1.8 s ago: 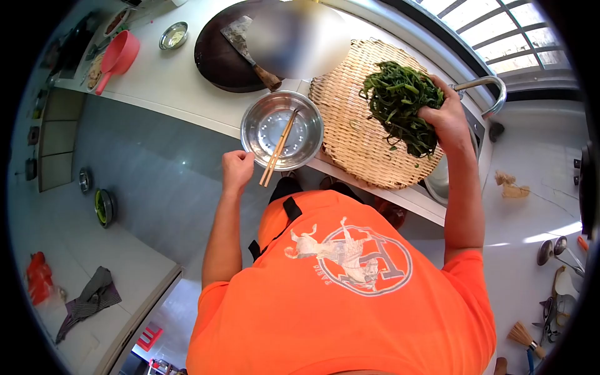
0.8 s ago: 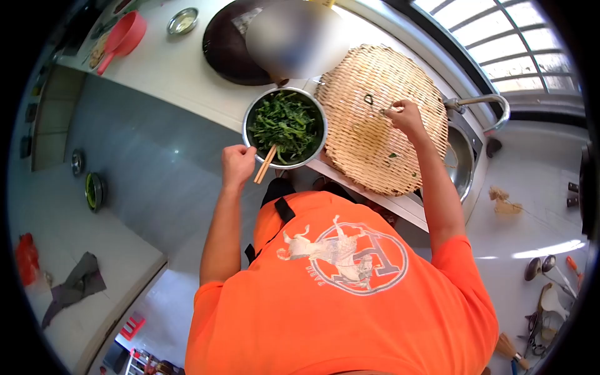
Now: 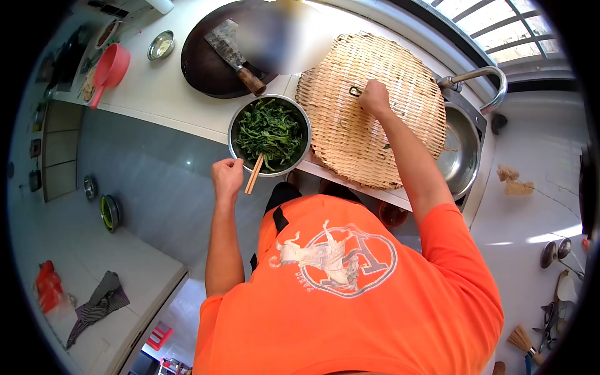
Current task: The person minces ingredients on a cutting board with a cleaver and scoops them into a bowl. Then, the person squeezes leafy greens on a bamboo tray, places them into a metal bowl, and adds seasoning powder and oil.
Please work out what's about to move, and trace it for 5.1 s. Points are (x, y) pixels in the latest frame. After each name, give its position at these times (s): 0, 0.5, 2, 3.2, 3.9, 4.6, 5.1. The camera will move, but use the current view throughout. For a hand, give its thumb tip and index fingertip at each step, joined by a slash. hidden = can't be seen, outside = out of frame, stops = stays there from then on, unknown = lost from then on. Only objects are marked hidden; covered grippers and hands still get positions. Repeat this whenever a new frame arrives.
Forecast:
small green leaf scrap: (355, 91) (343, 97) hidden hidden hidden hidden hidden
right hand: (364, 95)/(367, 94) (356, 95)/(352, 91) (389, 151)/(388, 151) (353, 104)/(356, 106) (347, 122)/(348, 119) (343, 117)/(345, 116) (293, 127)/(288, 122)

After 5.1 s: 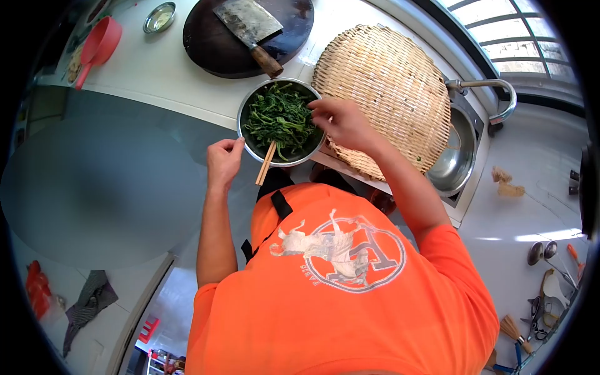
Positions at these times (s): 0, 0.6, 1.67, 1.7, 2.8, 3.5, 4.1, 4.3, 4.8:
left hand: (241, 138)/(240, 146) (233, 132)/(233, 140) (226, 131)/(227, 137) (226, 131)/(227, 137) (220, 123)/(227, 127) (458, 137)/(457, 143) (453, 143)/(452, 148) (464, 149)/(465, 154) (441, 164)/(442, 158)
right hand: (318, 117)/(313, 110) (362, 110)/(363, 111) (366, 112)/(368, 114) (366, 113)/(368, 114) (319, 114)/(318, 107) (464, 156)/(463, 153) (470, 165)/(466, 157) (473, 157)/(474, 151) (469, 158)/(462, 153)

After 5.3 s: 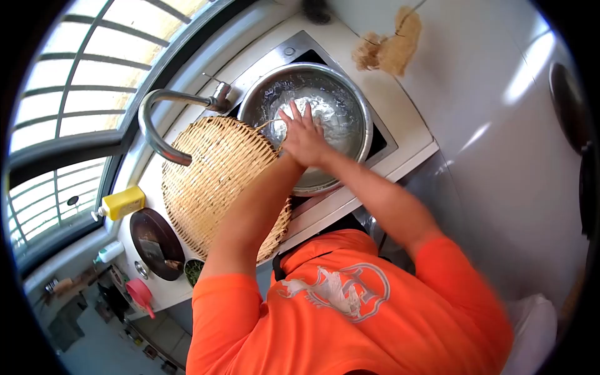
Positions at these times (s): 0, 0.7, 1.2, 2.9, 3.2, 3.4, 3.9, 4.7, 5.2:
bunch of leafy greens: (194, 272) (194, 272) (194, 272) (194, 272) (194, 272) (194, 272) (194, 272) (202, 293) (191, 317)
steel mixing bowl: (193, 274) (193, 274) (193, 274) (193, 274) (193, 274) (193, 274) (203, 280) (206, 290) (193, 315)
pair of wooden chopsticks: (220, 302) (220, 302) (220, 302) (220, 302) (220, 302) (220, 302) (221, 303) (193, 318) (179, 326)
left hand: (324, 139)/(322, 118) (294, 89)/(326, 87) (309, 112)/(313, 112) (293, 165)/(291, 160) (259, 173)/(250, 165) (201, 242)/(204, 237) (197, 298)/(196, 294) (210, 308)/(214, 308) (207, 331)/(210, 331)
right hand: (286, 137)/(285, 111) (322, 88)/(313, 96) (319, 119)/(321, 116) (289, 150)/(294, 139) (302, 136)/(305, 127) (254, 214)/(250, 203) (221, 313)/(211, 309) (181, 329)/(184, 327) (165, 338)/(171, 336)

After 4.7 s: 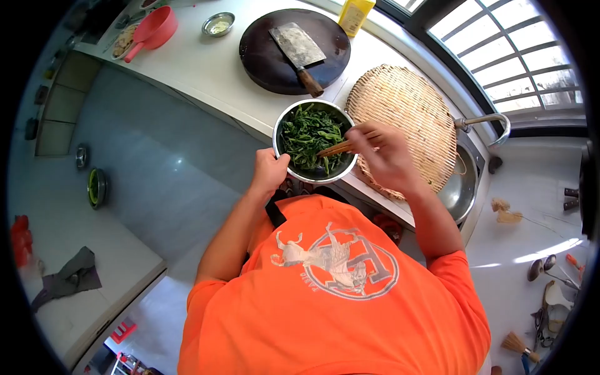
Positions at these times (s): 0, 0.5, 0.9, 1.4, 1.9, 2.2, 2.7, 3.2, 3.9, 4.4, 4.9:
bunch of leafy greens: (312, 138) (281, 131) (243, 128) (184, 131) (130, 135) (113, 141) (86, 142) (73, 143) (58, 140) (52, 128) (48, 115)
steel mixing bowl: (316, 142) (285, 134) (249, 127) (188, 129) (134, 133) (116, 140) (89, 140) (75, 142) (59, 139) (53, 127) (53, 115)
pair of wooden chopsticks: (341, 147) (351, 130) (293, 103) (224, 84) (181, 91) (144, 80) (132, 97) (105, 97) (84, 94) (83, 93) (75, 91)
left hand: (285, 156)/(289, 162) (257, 168)/(260, 174) (226, 164)/(232, 166) (171, 163)/(178, 162) (123, 164)/(128, 162) (109, 168)/(113, 163) (87, 162)/(90, 156) (73, 162)/(77, 159) (57, 155)/(59, 151) (50, 140)/(52, 137) (49, 128)/(51, 126)
right hand: (352, 137)/(350, 140) (381, 113)/(371, 123) (295, 79)/(289, 94) (194, 57)/(199, 70) (146, 78)/(147, 90) (105, 70)/(105, 82) (88, 92)/(94, 99) (69, 92)/(71, 100) (49, 101)/(53, 103) (50, 96)/(52, 100) (46, 86)/(46, 92)

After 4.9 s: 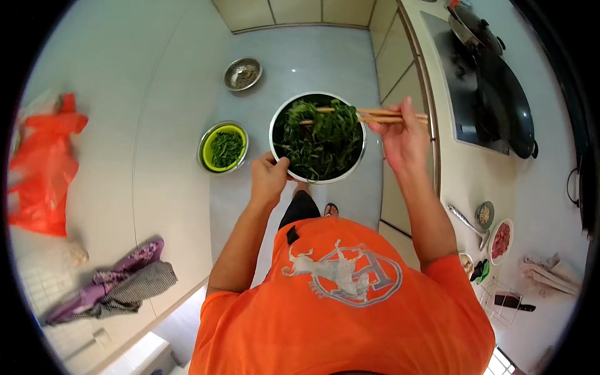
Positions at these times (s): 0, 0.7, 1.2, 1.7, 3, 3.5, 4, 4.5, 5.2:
bunch of leafy greens: (319, 137) (321, 35) (343, 13) outside outside outside stops
steel mixing bowl: (318, 138) (325, 37) (344, 15) outside outside outside stops
pair of wooden chopsticks: (367, 115) (351, 32) (377, 3) outside outside stops
left hand: (286, 159)/(294, 158) (297, 40)/(304, 43) (320, 13)/(325, 17) outside outside outside outside outside outside
right hand: (407, 95)/(391, 106) (360, 17)/(353, 27) outside/(381, 2) outside outside outside outside outside outside

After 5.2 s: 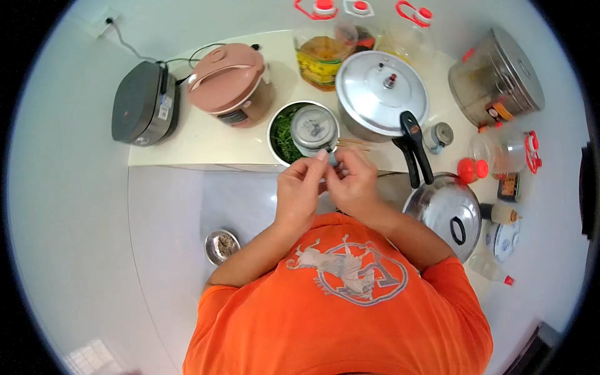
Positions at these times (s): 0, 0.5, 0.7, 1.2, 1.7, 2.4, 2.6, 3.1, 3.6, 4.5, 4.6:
blue-rimmed seasoning jar with flip lid: (314, 130) (233, 154) (225, 156) (238, 159) (252, 157) (258, 156) (262, 157) (266, 160) (260, 169) (270, 170) (271, 169)
small white plastic spoon: hidden hidden hidden (229, 152) (241, 156) (263, 156) (267, 155) (277, 153) (312, 126) (284, 160) (279, 167)
left hand: (320, 155)/(326, 167) (238, 173)/(244, 176) (230, 177)/(236, 175) (240, 190)/(238, 179) (243, 191)/(245, 184) (250, 185)/(250, 179) (252, 188)/(253, 180) (256, 188)/(258, 183) (253, 194)/(253, 192) (260, 196)/(262, 193) (262, 196)/(264, 192)
right hand: (326, 163)/(335, 161) (245, 185)/(249, 180) (240, 189)/(237, 182) (233, 154)/(240, 150) (248, 163)/(249, 161) (269, 154)/(274, 155) (277, 151)/(280, 153) (294, 147)/(297, 150) (326, 123)/(329, 127) (301, 161)/(303, 162) (290, 169)/(294, 169)

